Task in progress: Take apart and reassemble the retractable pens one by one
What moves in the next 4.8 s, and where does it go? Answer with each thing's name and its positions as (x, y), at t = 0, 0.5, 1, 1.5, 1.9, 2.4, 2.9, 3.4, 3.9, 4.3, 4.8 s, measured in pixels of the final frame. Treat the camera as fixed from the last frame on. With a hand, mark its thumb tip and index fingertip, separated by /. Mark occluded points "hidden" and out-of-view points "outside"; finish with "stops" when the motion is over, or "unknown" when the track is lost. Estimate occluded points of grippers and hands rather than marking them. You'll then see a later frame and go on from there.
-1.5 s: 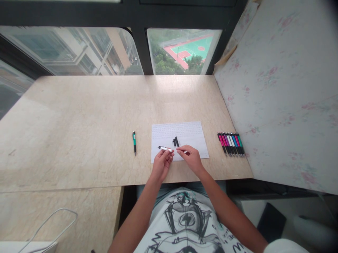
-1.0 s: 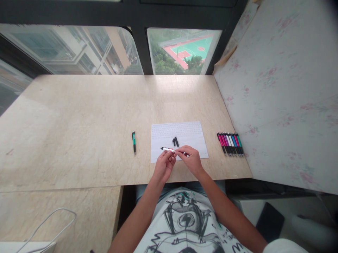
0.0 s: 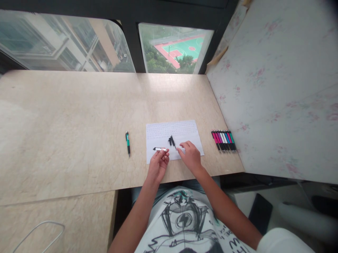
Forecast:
thin ink refill: (174, 143) (175, 141) (177, 140) (177, 150) (175, 151) (173, 152) (170, 151) (168, 149) (168, 148) (167, 149) (169, 151)
small metal pen spring: hidden (184, 136) (184, 136) (184, 136) (184, 136) (184, 136) (185, 135) (177, 147) (174, 148) (174, 148) (172, 151)
right hand: (178, 149)/(179, 147) (178, 148)/(180, 146) (181, 146)/(181, 147) (186, 152)/(183, 153) (181, 153)/(176, 149) (179, 148)/(175, 147) (186, 135)/(185, 137) (180, 149)/(178, 149) (178, 150)/(176, 151) (178, 150)/(176, 150) (175, 153)/(171, 147)

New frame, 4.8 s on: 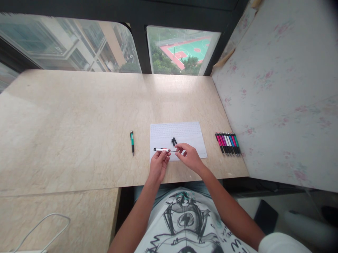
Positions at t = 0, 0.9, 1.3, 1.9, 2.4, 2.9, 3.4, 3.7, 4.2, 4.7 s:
black pen front tube: (175, 141) (182, 141) (186, 150) (183, 151) (179, 151) stops
right hand: (178, 153)/(175, 148) (185, 145)/(184, 145) (191, 151)/(189, 150) (189, 152)/(186, 151) (184, 153)/(181, 151) (182, 153)/(179, 153) (183, 149)/(181, 160) (180, 152)/(179, 156) stops

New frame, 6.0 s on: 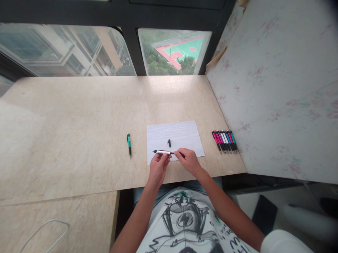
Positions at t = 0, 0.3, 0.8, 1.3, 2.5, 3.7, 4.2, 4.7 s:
white retractable pen barrel: (163, 152) (161, 152) (153, 153) (153, 151) (162, 152) (158, 151) (162, 151) (163, 151)
black pen front tube: (173, 153) (171, 153) (165, 154) (165, 152) hidden hidden hidden hidden
black rubber pen grip: (170, 143) (170, 143) (169, 143) (175, 141) (173, 152) (168, 150) (173, 151) (174, 152)
silver pen tip cone: (168, 142) (168, 142) (168, 142) (168, 142) (168, 142) (178, 150) stops
left hand: (167, 153)/(167, 152) (166, 153)/(166, 152) (157, 153)/(157, 152) (157, 152)/(157, 151) (167, 153)/(166, 151) (163, 151)/(161, 151) (167, 152)/(165, 151) (168, 152)/(167, 151)
right hand: (176, 153)/(177, 159) (173, 153)/(174, 157) (169, 146)/(171, 139) (177, 144)/(175, 141) (177, 153)/(174, 152) (179, 151)/(178, 149) (180, 151)/(178, 150) (180, 149)/(179, 155)

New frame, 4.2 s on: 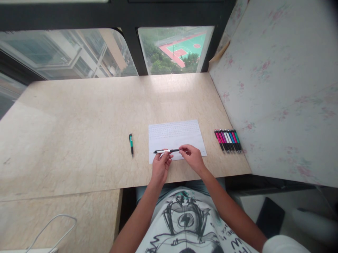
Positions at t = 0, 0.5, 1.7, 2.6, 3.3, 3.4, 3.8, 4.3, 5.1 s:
white retractable pen barrel: (163, 151) (164, 151) (166, 152) (165, 151) (169, 150) (172, 151) (187, 145) (202, 139) (203, 139)
black rubber pen grip: (173, 150) (175, 151) (176, 153) (174, 156) (177, 156) (180, 158) (185, 155) (196, 145) (196, 146)
silver pen tip cone: (180, 150) (180, 151) (182, 154) (178, 158) (181, 159) (182, 159) (183, 160) (192, 149) (192, 149)
left hand: (168, 152)/(166, 150) (169, 152)/(168, 151) (170, 153)/(169, 152) (168, 153)/(168, 152) (173, 154)/(172, 154) (176, 155)/(173, 155) (170, 152)/(170, 152) (167, 154)/(168, 152) (166, 154)/(168, 152)
right hand: (180, 151)/(179, 149) (181, 149)/(180, 155) (182, 150)/(182, 158) (179, 158)/(179, 163) (176, 159)/(174, 158) (175, 159)/(173, 153) (184, 153)/(194, 133) (199, 141)/(209, 131) (201, 141)/(211, 132)

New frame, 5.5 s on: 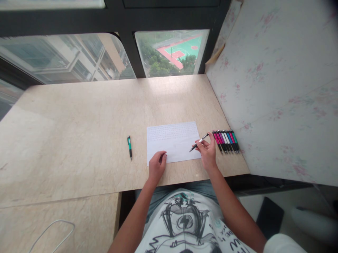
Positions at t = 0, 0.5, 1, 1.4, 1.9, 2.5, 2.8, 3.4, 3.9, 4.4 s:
white retractable pen barrel: (201, 141) (209, 143) (205, 136) (203, 136) (203, 136) (203, 135) (203, 136) (209, 136) (213, 133) (204, 138)
black rubber pen grip: (194, 147) (200, 148) hidden hidden hidden hidden hidden hidden (204, 132) (196, 143)
left hand: (165, 156)/(166, 154) (165, 156)/(166, 154) (173, 160)/(173, 157) stops
right hand: (199, 142)/(208, 133) (199, 141)/(202, 138) (195, 131)/(194, 136) (194, 131)/(195, 138) (195, 131)/(196, 138) (195, 131)/(197, 138) (195, 132)/(198, 139) (199, 130)/(198, 132) (206, 133)/(206, 128) (200, 142)/(204, 135)

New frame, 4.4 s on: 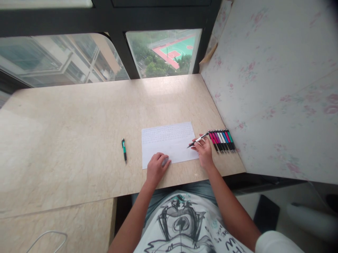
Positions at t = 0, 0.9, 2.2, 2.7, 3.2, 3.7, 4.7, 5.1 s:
white retractable pen barrel: (200, 139) (196, 140) (205, 139) (210, 138) stops
green retractable pen: (124, 150) (124, 150) (124, 150) (124, 150) (124, 150) (123, 148) (158, 153) (157, 152)
black rubber pen grip: (192, 144) (190, 147) (210, 146) (214, 146) stops
left hand: (169, 161)/(168, 158) (168, 160)/(168, 158) (167, 160)/(168, 159) (167, 160)/(168, 158) (153, 158)/(153, 153) (127, 150)/(124, 148) (161, 155)/(159, 152) (160, 154)/(159, 151)
right hand: (196, 143)/(200, 136) (194, 145)/(204, 132) (209, 147)/(209, 146) (213, 145)/(214, 146) (194, 151)/(192, 151) (196, 149)/(194, 150) (173, 150)/(173, 158) (172, 151)/(172, 159)

